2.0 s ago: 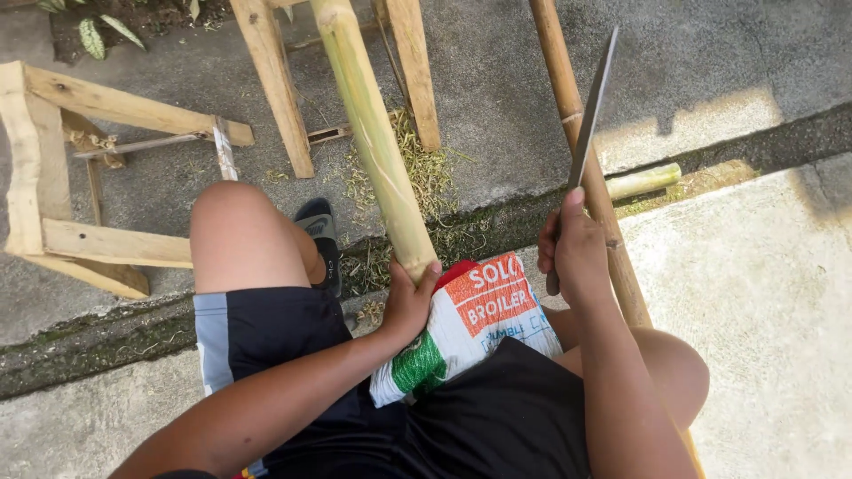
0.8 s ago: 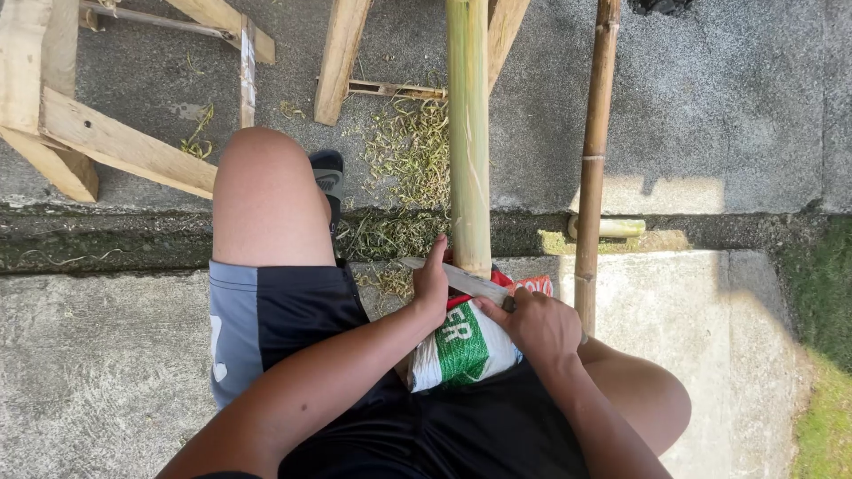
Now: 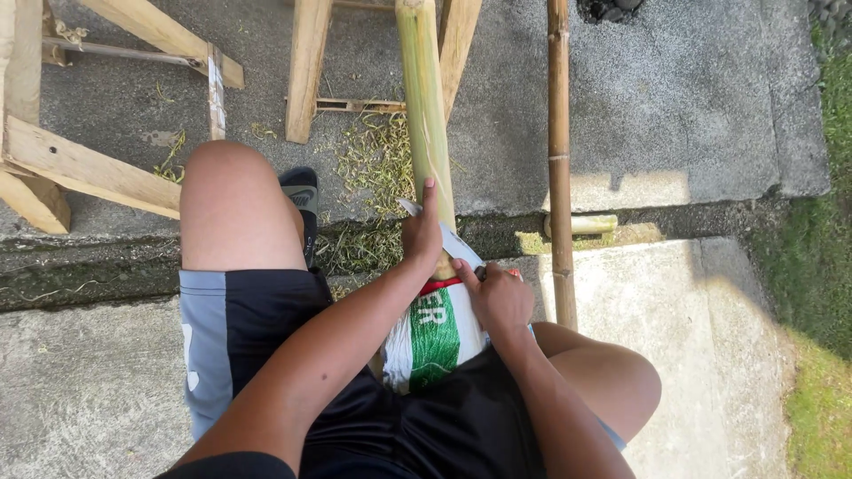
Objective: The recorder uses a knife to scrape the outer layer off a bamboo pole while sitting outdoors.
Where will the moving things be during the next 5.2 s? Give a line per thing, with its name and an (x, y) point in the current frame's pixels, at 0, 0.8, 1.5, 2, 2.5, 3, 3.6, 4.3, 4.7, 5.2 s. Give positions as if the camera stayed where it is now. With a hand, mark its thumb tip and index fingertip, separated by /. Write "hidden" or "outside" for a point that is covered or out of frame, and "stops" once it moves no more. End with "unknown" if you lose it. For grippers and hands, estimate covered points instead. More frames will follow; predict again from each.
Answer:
knife with dark wooden handle: (457, 249) (457, 254) (468, 279) (461, 283) (460, 279) (462, 271) (464, 287) (469, 290) (459, 288) (467, 295)
thick green bamboo pole: (426, 133) (431, 128) (435, 132) (437, 141) (442, 134) (444, 126) (445, 129) (446, 141) stops
left hand: (429, 190)/(440, 222) (436, 198)/(442, 221) (412, 230)/(432, 251) (419, 221)/(435, 245) (426, 215)/(436, 250) (434, 202)/(442, 240) (400, 235)/(428, 252) (414, 237)/(448, 261) (406, 217)/(434, 243) (411, 239)/(443, 261)
right hand: (457, 266)/(487, 287) (464, 269)/(490, 293) (454, 293)/(503, 305) (451, 295)/(493, 314) (453, 292)/(491, 314) (459, 278)/(495, 300) (459, 305)/(505, 316) (456, 302)/(499, 322) (446, 296)/(487, 322) (454, 306)/(493, 324)

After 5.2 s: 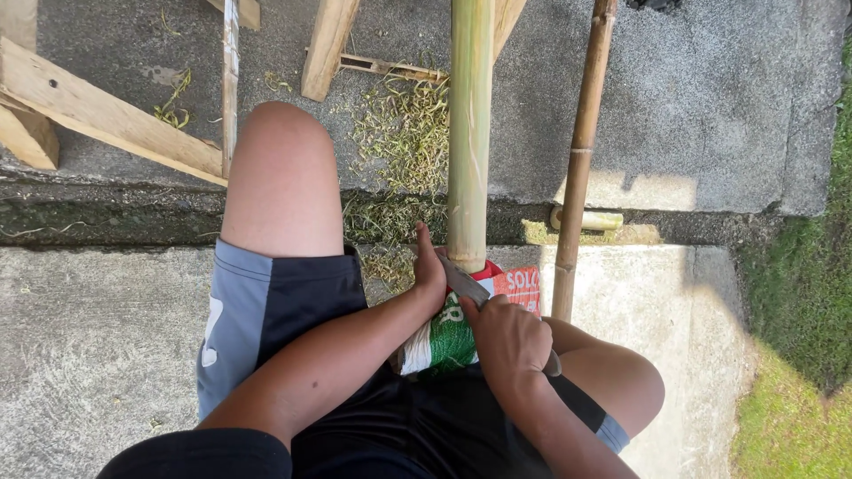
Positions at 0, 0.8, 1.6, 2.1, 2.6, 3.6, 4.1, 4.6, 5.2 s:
knife with dark wooden handle: (475, 294) (471, 289) (569, 242) (577, 256) (549, 256) (463, 138) (461, 134) stops
thick green bamboo pole: (470, 136) (468, 133) (466, 131) (454, 101) (461, 95) (470, 78) (465, 83) stops
left hand: (419, 227)/(448, 252) (418, 211)/(446, 239) (487, 256)/(475, 242) (482, 135)/(446, 139) (467, 102)/(443, 109) (461, 58)/(470, 91) (461, 55)/(468, 89) (461, 53)/(470, 88) (460, 51)/(469, 78)
right hand: (462, 304)/(498, 326) (456, 296)/(490, 323) (544, 249)/(537, 276) (553, 267)/(541, 293) (541, 286)/(531, 292) (459, 148)/(449, 140) (466, 135)/(447, 126) (471, 127)/(445, 119) (468, 118)/(446, 115)

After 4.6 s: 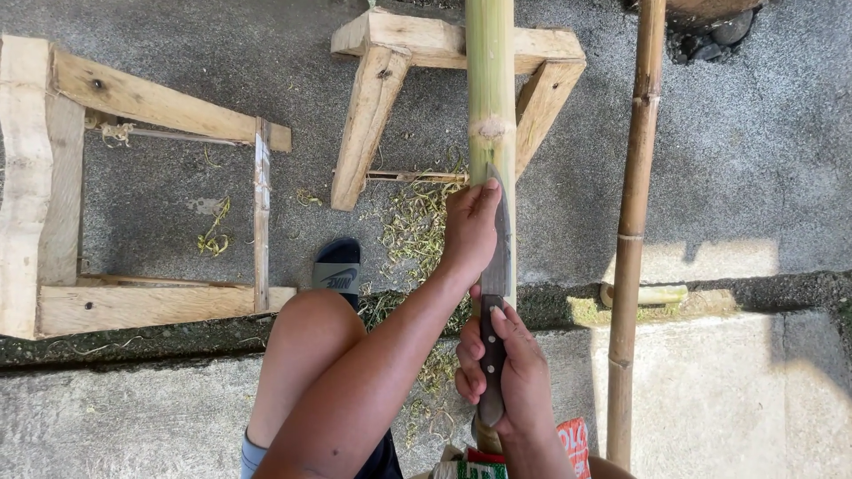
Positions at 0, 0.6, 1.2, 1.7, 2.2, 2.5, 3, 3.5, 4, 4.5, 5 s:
knife with dark wooden handle: (495, 289) (496, 283) (498, 283) (504, 289) (505, 287) (505, 286) (503, 280) (502, 271) (497, 275) (498, 288) (490, 281)
left hand: (493, 181)/(504, 211) (492, 176)/(505, 190) (492, 178)/(503, 190) (493, 183)/(509, 195) (492, 180)/(505, 188) (491, 180)/(506, 191) (491, 172)/(506, 183) (492, 165)/(507, 181) (490, 169)/(507, 191) stops
right hand: (501, 311)/(473, 292) (497, 301)/(473, 289) (496, 303)/(474, 288) (525, 309)/(485, 299) (527, 303)/(490, 301) (526, 298)/(492, 301) (521, 291)/(489, 293) (519, 285)/(484, 285) (515, 292)/(481, 291) (515, 300)/(478, 298) (503, 298)/(471, 297)

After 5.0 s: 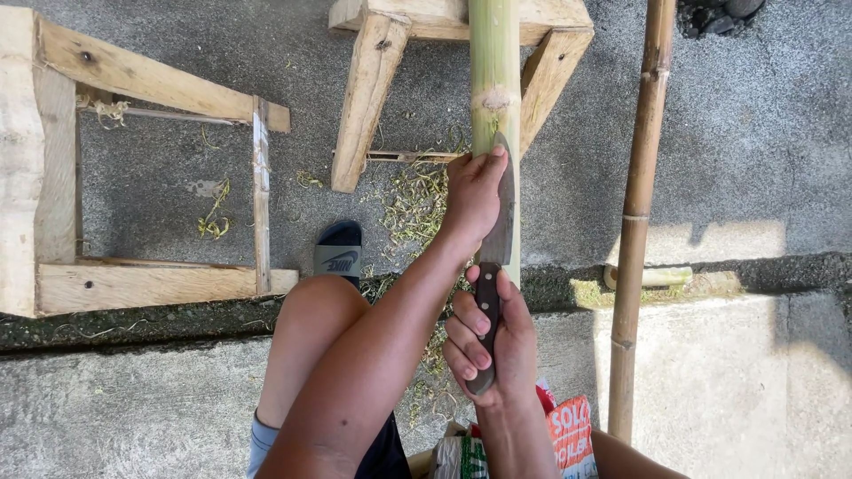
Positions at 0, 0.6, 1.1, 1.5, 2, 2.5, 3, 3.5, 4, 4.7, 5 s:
knife with dark wooden handle: (494, 259) (493, 243) (501, 248) (505, 254) (506, 254) (505, 244) (544, 283) (550, 298) (514, 271) (511, 268) (506, 267)
thick green bamboo pole: (499, 200) (498, 202) (504, 202) (494, 205) (492, 203) (490, 206) (489, 209) (477, 215) (493, 206) stops
left hand: (497, 149)/(510, 166) (495, 136)/(506, 160) (503, 140)/(515, 167) (497, 143)/(510, 161) (497, 143)/(509, 167) (497, 143)/(507, 166) (494, 113)/(480, 98) (458, 93)/(453, 104) (465, 143)/(470, 163) (500, 168)/(503, 194) (495, 164)/(509, 174)
right hand: (508, 276)/(474, 275) (506, 268)/(476, 268) (516, 273)/(482, 271) (524, 268)/(491, 271) (525, 270)/(492, 272) (523, 265)/(492, 266) (530, 312)/(519, 298) (521, 324)/(517, 312) (524, 295)/(484, 294) (531, 285)/(489, 293) (523, 285)/(484, 293)

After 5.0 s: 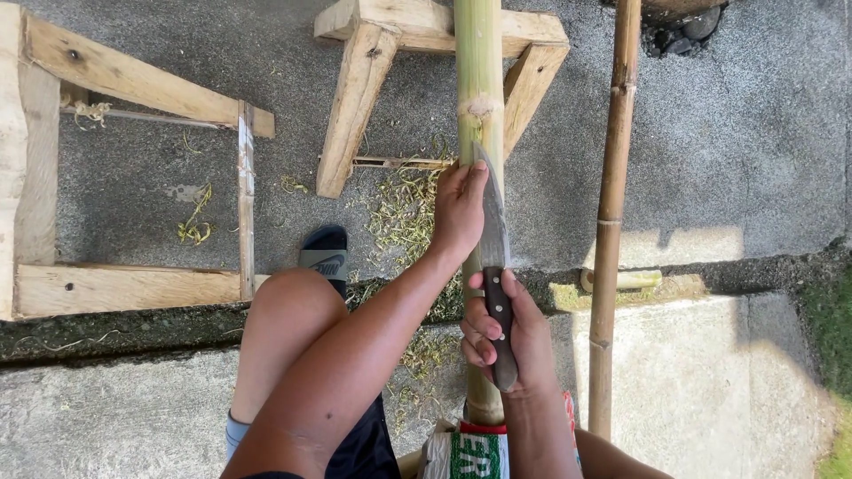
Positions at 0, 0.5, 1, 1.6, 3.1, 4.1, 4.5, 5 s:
knife with dark wooden handle: (494, 261) (496, 260) (495, 253) (492, 246) (504, 246) (505, 242) stops
left hand: (481, 163)/(493, 174) (483, 162)/(495, 172) (482, 155)/(492, 162) (486, 146)/(494, 171) stops
right hand: (512, 275)/(475, 283) (514, 271)/(479, 281) (512, 265)/(476, 274) (506, 256)/(472, 264) (521, 254)/(485, 264) (527, 251)/(490, 262) (520, 252)/(482, 260) (520, 248)/(482, 257)

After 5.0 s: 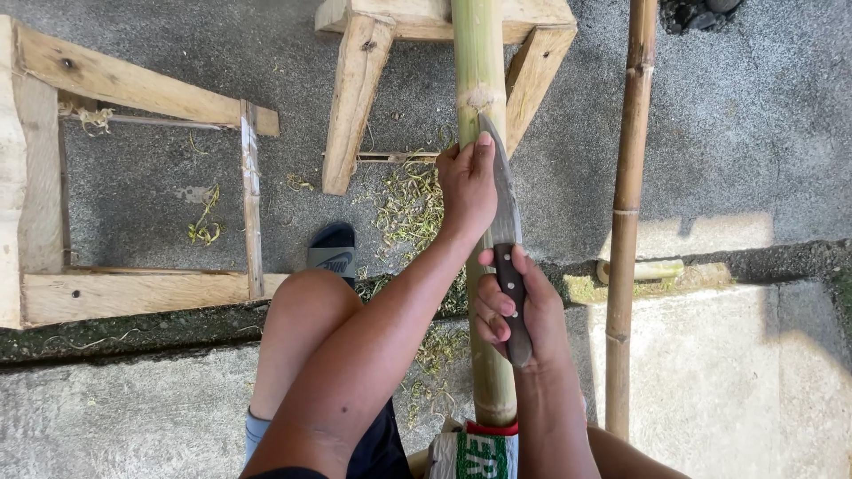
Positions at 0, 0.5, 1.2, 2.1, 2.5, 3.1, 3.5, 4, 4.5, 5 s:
knife with dark wooden handle: (506, 238) (502, 240) (510, 264) (514, 267) (528, 199) (536, 163) (528, 159) (531, 163) (532, 285) (529, 263)
thick green bamboo pole: (486, 204) (486, 201) (475, 201) (478, 196) (498, 204) (494, 198) (500, 198) stops
left hand: (486, 142)/(498, 151) (486, 140)/(495, 148) (442, 113)/(463, 134) (446, 140)/(477, 154) (470, 148)/(483, 140) (489, 146)/(497, 148) (482, 142)/(497, 150) (482, 153)/(508, 164) (455, 224)/(496, 235) (464, 202)/(489, 226)
right hand: (523, 250)/(484, 260) (518, 251)/(479, 258) (503, 292)/(475, 278) (504, 288)/(491, 292) (515, 229)/(535, 244) (532, 186)/(587, 212) (526, 181)/(580, 210) (534, 186)/(587, 215) (531, 307)/(586, 330) (525, 288)/(579, 312)

